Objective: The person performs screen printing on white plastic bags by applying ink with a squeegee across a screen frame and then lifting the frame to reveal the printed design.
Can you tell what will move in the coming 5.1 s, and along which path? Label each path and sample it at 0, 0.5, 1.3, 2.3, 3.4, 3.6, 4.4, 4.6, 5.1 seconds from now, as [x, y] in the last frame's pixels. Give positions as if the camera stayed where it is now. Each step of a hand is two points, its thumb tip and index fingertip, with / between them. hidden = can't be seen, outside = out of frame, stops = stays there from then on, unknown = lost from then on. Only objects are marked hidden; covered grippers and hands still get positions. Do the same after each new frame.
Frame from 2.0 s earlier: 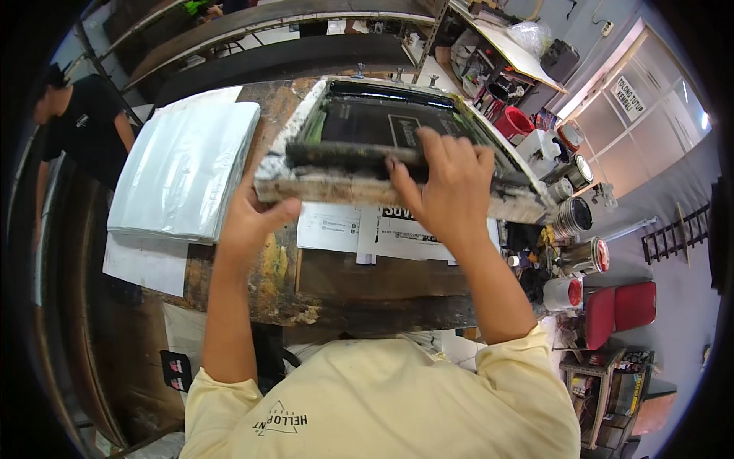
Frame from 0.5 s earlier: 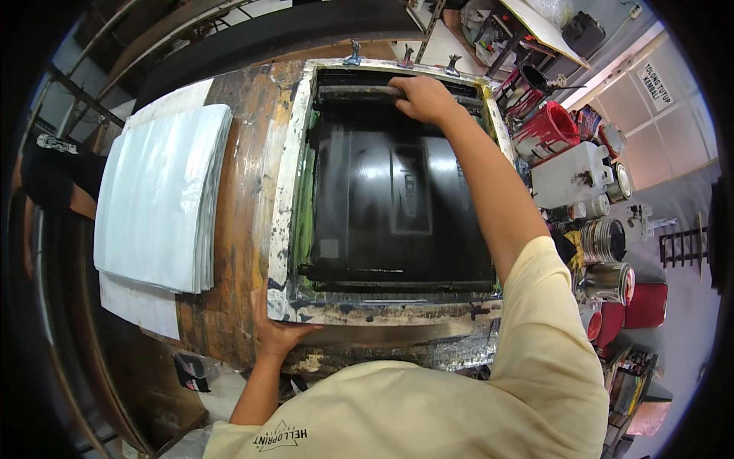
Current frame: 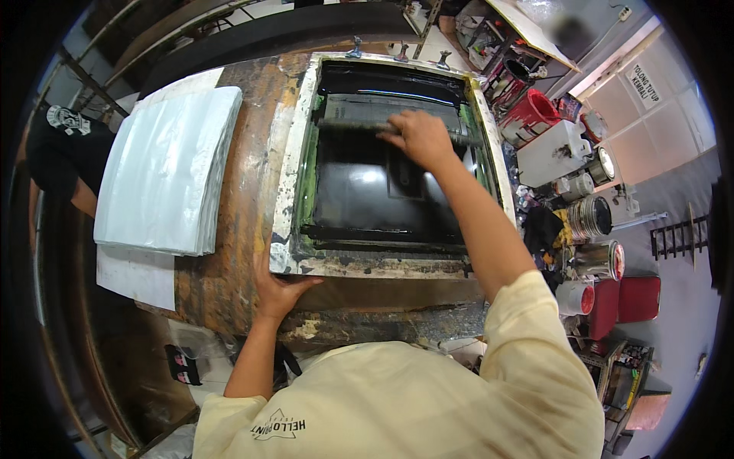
wooden screen printing frame: [390, 170] [393, 167] [393, 167] [393, 167] [393, 167] [393, 167] [398, 163] [402, 159] [415, 106]
black squeegee: [399, 131] [406, 239] [400, 183] [408, 150] [398, 123] [396, 99] [419, 197] [419, 235] [459, 120]
left hand: [321, 281]/[275, 235] [321, 272]/[277, 229] [324, 292]/[277, 241] [319, 285]/[275, 235] [316, 297]/[280, 256] [317, 296]/[278, 255] [316, 275]/[271, 239] [310, 262]/[268, 231] [271, 178]/[221, 140]
right hand: [380, 138]/[396, 128] [392, 251]/[403, 232] [392, 195]/[398, 177] [400, 159]/[410, 144] [386, 133]/[392, 119] [380, 105]/[395, 97] [401, 206]/[424, 193] [396, 247]/[413, 229] [424, 115]/[463, 108]

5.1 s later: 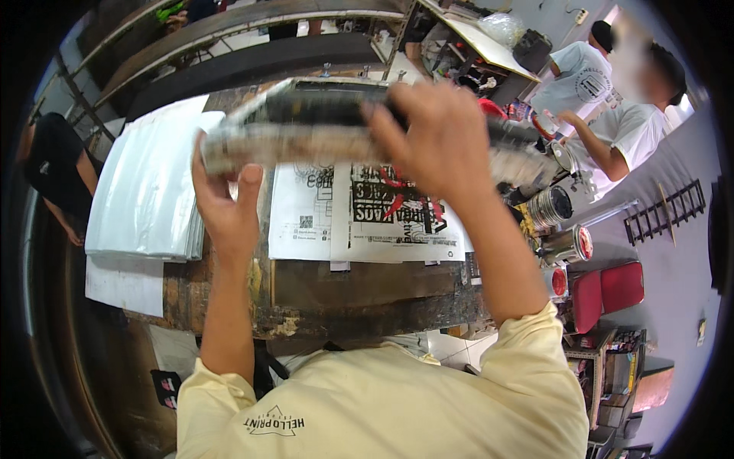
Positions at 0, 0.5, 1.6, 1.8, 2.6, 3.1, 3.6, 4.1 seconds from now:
wooden screen printing frame: [373, 120] [369, 80] [361, 88] [364, 89] [369, 104] [371, 110] [378, 109] [382, 105]
black squeegee: [396, 117] [400, 52] [402, 63] [403, 63] [412, 80] [415, 85] [415, 80] [414, 78]
red and black test print paper: [369, 207] [369, 207] [372, 192] [372, 193] [380, 197] [377, 201] [384, 201] [400, 201]
left hand: [255, 174]/[214, 148] [306, 222]/[282, 206] [300, 187]/[280, 178] [297, 184]/[281, 179] [299, 180]/[288, 166] [304, 174]/[290, 163] [316, 179]/[312, 169] [340, 174]/[342, 166]
right hand: [368, 115]/[400, 109] [369, 42]/[404, 50] [375, 61]/[410, 58] [375, 61]/[411, 62] [378, 79]/[408, 66] [381, 82]/[419, 81] [383, 78]/[420, 74] [385, 80]/[418, 72]

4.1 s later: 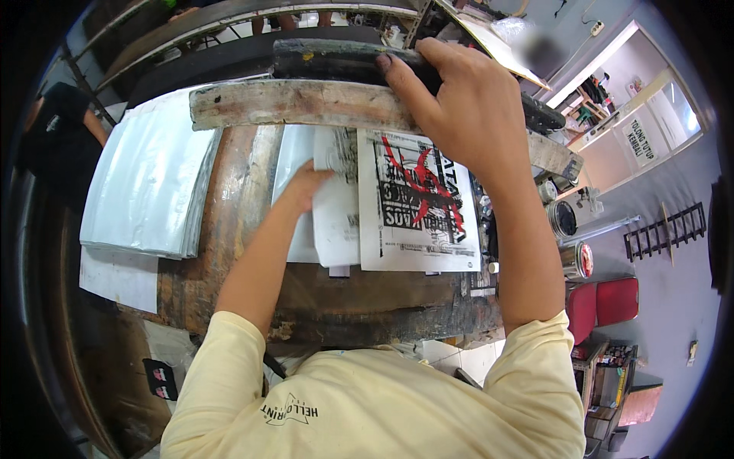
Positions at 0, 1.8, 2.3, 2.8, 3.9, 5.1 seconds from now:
wooden screen printing frame: [384, 98] hidden [322, 75] [358, 75] [318, 77] [354, 168]
black squeegee: [419, 67] hidden [367, 40] [389, 41] [378, 41] [374, 150]
red and black test print paper: [396, 200] outside outside hidden hidden hidden
white plastic bag: [296, 201] [296, 201] [296, 201] [353, 170] [336, 176] hidden
left hand: [336, 167]/[339, 159] outside outside [395, 296]/[387, 237] [337, 297]/[307, 240] [281, 280]/[244, 230]

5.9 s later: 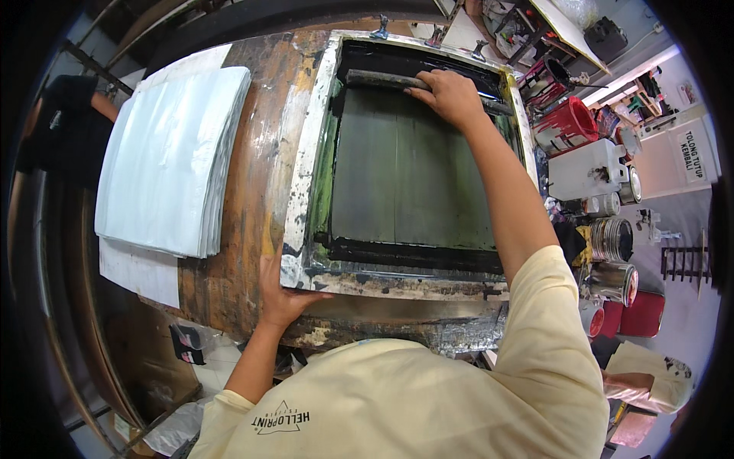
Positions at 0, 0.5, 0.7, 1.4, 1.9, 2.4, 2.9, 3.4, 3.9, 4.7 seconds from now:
wooden screen printing frame: [415, 166] [415, 166] [415, 166] [415, 166] [415, 166] [415, 166] [427, 167] [420, 167] [437, 127] [471, 83]
black squeegee: [429, 87] [426, 257] [431, 256] [427, 270] [426, 179] [433, 80] [445, 70] [449, 230] [500, 199] [576, 84]
white plastic bag: hidden hidden hidden hidden hidden hidden hidden hidden [432, 269] [439, 193]
left hand: [333, 297]/[288, 238] [333, 286]/[291, 232] [335, 281]/[293, 229] [332, 286]/[299, 238] [327, 299]/[297, 256] [326, 301]/[288, 257] [323, 298]/[281, 253] [326, 278]/[282, 235] [287, 215]/[254, 170] [372, 284]/[327, 242]
right hand: [408, 92]/[422, 84] [415, 266]/[423, 242] [414, 265]/[427, 243] [414, 286]/[419, 258] [413, 194]/[419, 171] [410, 82]/[424, 75] [423, 70]/[436, 61] [433, 238]/[457, 221] [498, 200]/[519, 170] [576, 60]/[589, 98]

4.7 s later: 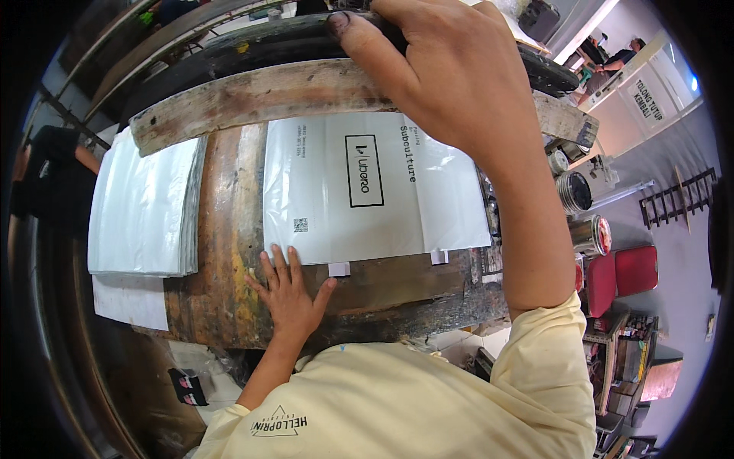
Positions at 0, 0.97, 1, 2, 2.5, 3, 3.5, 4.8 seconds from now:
wooden screen printing frame: [367, 83] [353, 87] [353, 87] [326, 83] [352, 164] stops
black squeegee: [378, 40] [381, 39] [380, 38] [370, 38] [392, 185] [367, 115] [357, 101] [371, 240]
white plastic bag: [373, 186] [273, 230] [255, 232] [165, 246] [120, 208] stops
left hand: [333, 282]/[288, 251] [133, 245]/[126, 229] [120, 249]/[114, 233] [95, 259]/[81, 259] [263, 251]/[238, 215] [294, 294]/[259, 258] [296, 301]/[254, 259] [294, 294]/[266, 266]
right hand: [354, 26]/[409, 46] [345, 39]/[404, 44] [345, 39]/[405, 44] [363, 43]/[402, 21] [385, 197]/[384, 158] [362, 124]/[351, 107] [340, 107]/[345, 96] [360, 261]/[355, 232]

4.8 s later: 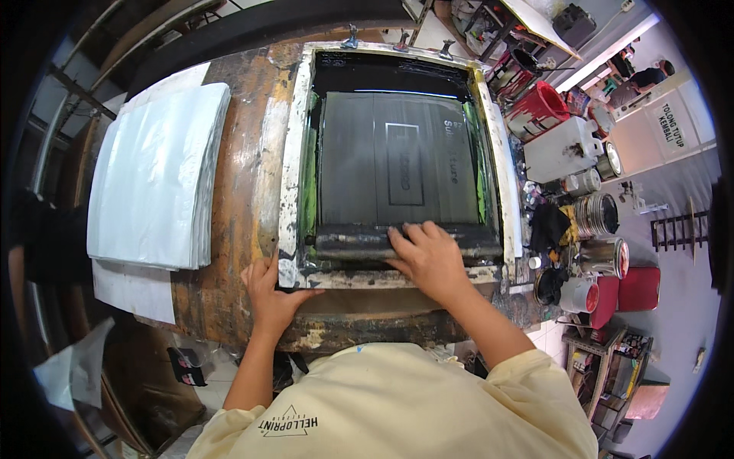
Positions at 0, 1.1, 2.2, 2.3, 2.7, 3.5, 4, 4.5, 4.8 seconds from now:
wooden screen printing frame: [399, 163] [397, 159] [412, 87] [412, 85] [424, 62] [424, 78] [427, 78] [403, 162] [396, 163]
black squeegee: [407, 242] [419, 138] [501, 46] [505, 44] [514, 30] [496, 37] [498, 50] [435, 232] [419, 142]
white plastic bag: [518, 249] [518, 249] [518, 249] [449, 219] [458, 200] [147, 214] [110, 257] stops
left hand: [318, 291]/[288, 260] [316, 282]/[275, 250] [364, 272]/[313, 239] [363, 264]/[315, 234] [333, 196]/[320, 163] [78, 234]/[76, 221] [90, 250]/[67, 252] [317, 278]/[282, 232] [322, 288]/[284, 248]
right hand: [393, 263]/[392, 232] [402, 130]/[423, 128] [488, 38]/[500, 22] [491, 40]/[503, 23] [479, 11]/[500, 8] [491, 26]/[522, 29] [495, 41]/[522, 14] [426, 241]/[422, 207] [407, 151]/[401, 131]

